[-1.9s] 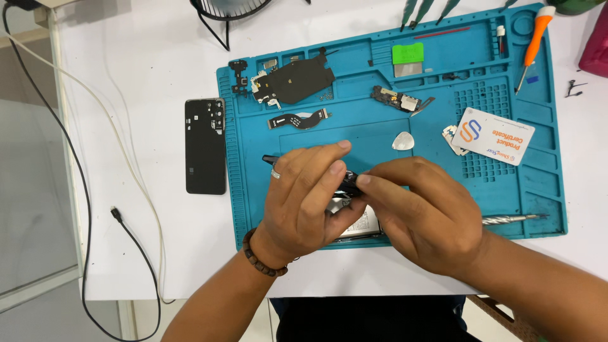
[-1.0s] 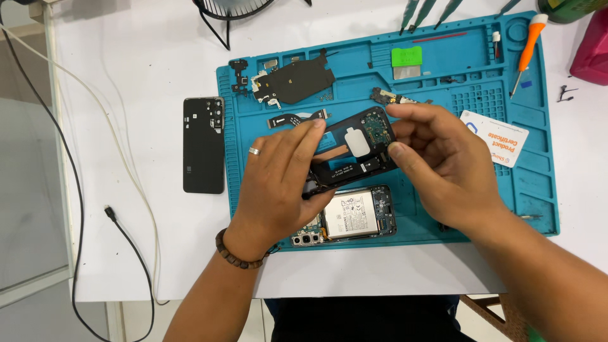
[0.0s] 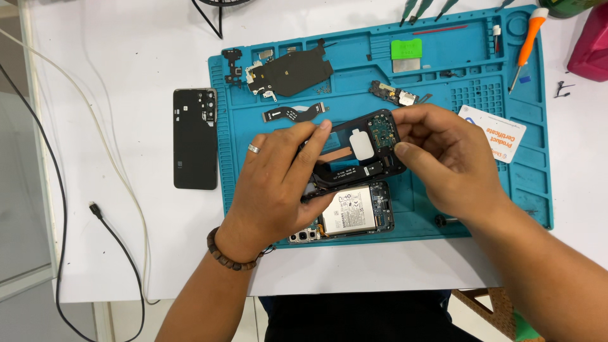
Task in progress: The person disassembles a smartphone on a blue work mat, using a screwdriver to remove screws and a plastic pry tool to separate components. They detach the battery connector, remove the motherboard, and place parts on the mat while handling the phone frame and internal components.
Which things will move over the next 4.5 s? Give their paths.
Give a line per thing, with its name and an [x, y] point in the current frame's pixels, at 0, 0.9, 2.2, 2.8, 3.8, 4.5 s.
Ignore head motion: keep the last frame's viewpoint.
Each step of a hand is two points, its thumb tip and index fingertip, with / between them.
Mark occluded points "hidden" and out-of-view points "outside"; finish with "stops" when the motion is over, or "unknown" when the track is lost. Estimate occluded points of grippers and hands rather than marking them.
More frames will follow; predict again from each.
black phone frame with flex cable: [348, 153] [329, 156] [324, 158] [328, 157] [317, 158] [317, 158]
silver precision screwdriver: [485, 217] [485, 217] [475, 143] [451, 142] [461, 134] [441, 143]
left hand: [339, 184]/[325, 125] [328, 194]/[316, 127] [322, 192]/[323, 146] [318, 183]/[323, 147] [382, 193]/[380, 167] [378, 188]/[377, 185]
right hand: [400, 144]/[386, 122] [473, 111]/[476, 83] [485, 135]/[507, 123] [448, 131]/[463, 103] [469, 116]/[498, 87] [446, 126]/[470, 98]

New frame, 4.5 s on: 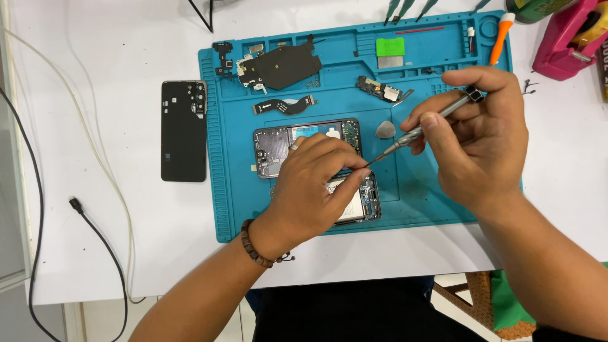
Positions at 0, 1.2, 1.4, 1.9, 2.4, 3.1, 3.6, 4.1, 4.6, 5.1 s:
silver precision screwdriver: [425, 126] [419, 134] [414, 146] [406, 128] [384, 104] [375, 109] [366, 107] stops
left hand: [366, 172]/[365, 171] [346, 161]/[342, 159] [345, 161]/[341, 156] [360, 172]/[338, 123] [352, 182]/[340, 134] [354, 184]/[340, 133] [345, 170]/[340, 133] [343, 164]/[338, 132] stops
right hand: [429, 111]/[449, 83] [426, 132]/[455, 117] [410, 152]/[433, 134] [391, 136]/[429, 109] [373, 109]/[385, 87] [346, 129]/[377, 99] [363, 116]/[368, 98] [343, 115]/[376, 105] [366, 111]/[368, 101] [335, 128]/[362, 97]

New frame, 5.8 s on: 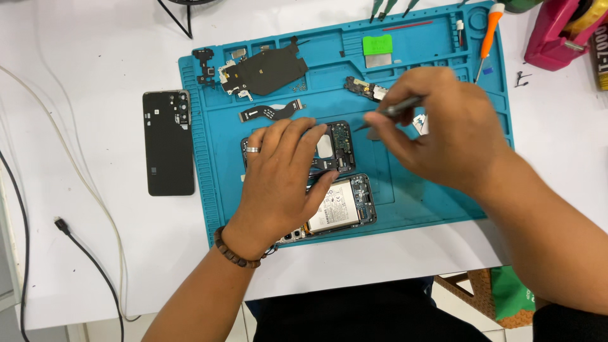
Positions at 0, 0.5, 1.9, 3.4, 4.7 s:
silver precision screwdriver: [394, 109] [417, 138] [400, 143] [381, 123] [372, 136]
left hand: [335, 170]/[325, 130] [338, 169]/[333, 138] [344, 172]/[339, 175] [331, 171]/[318, 131] [331, 171]/[320, 134]
right hand: [368, 121]/[395, 95] [401, 149]/[419, 120] [378, 152]/[419, 129] [361, 132]/[369, 124] [338, 135]/[375, 132]

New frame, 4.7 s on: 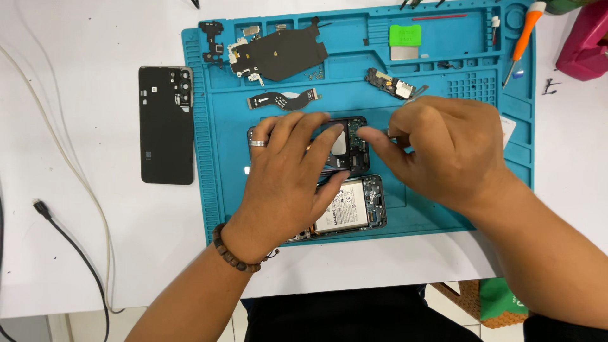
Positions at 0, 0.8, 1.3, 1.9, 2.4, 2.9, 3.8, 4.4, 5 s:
silver precision screwdriver: [399, 137] [393, 133] [398, 136] [448, 166] [453, 140] [435, 136] [410, 137] [400, 139] [390, 151]
left hand: [347, 169]/[339, 129] [348, 171]/[340, 130] [347, 170]/[341, 130] [350, 171]/[345, 136] [375, 188]/[370, 164] [364, 173]/[357, 173] [349, 180]/[337, 121] [332, 174]/[332, 121] [332, 174]/[332, 123]
right hand: [360, 133]/[404, 133] [384, 134]/[389, 123] [374, 135]/[393, 127] [430, 168]/[461, 146] [440, 134]/[490, 114] [413, 136]/[462, 112] [392, 140]/[414, 137] [382, 142]/[400, 130] [356, 159]/[395, 142]

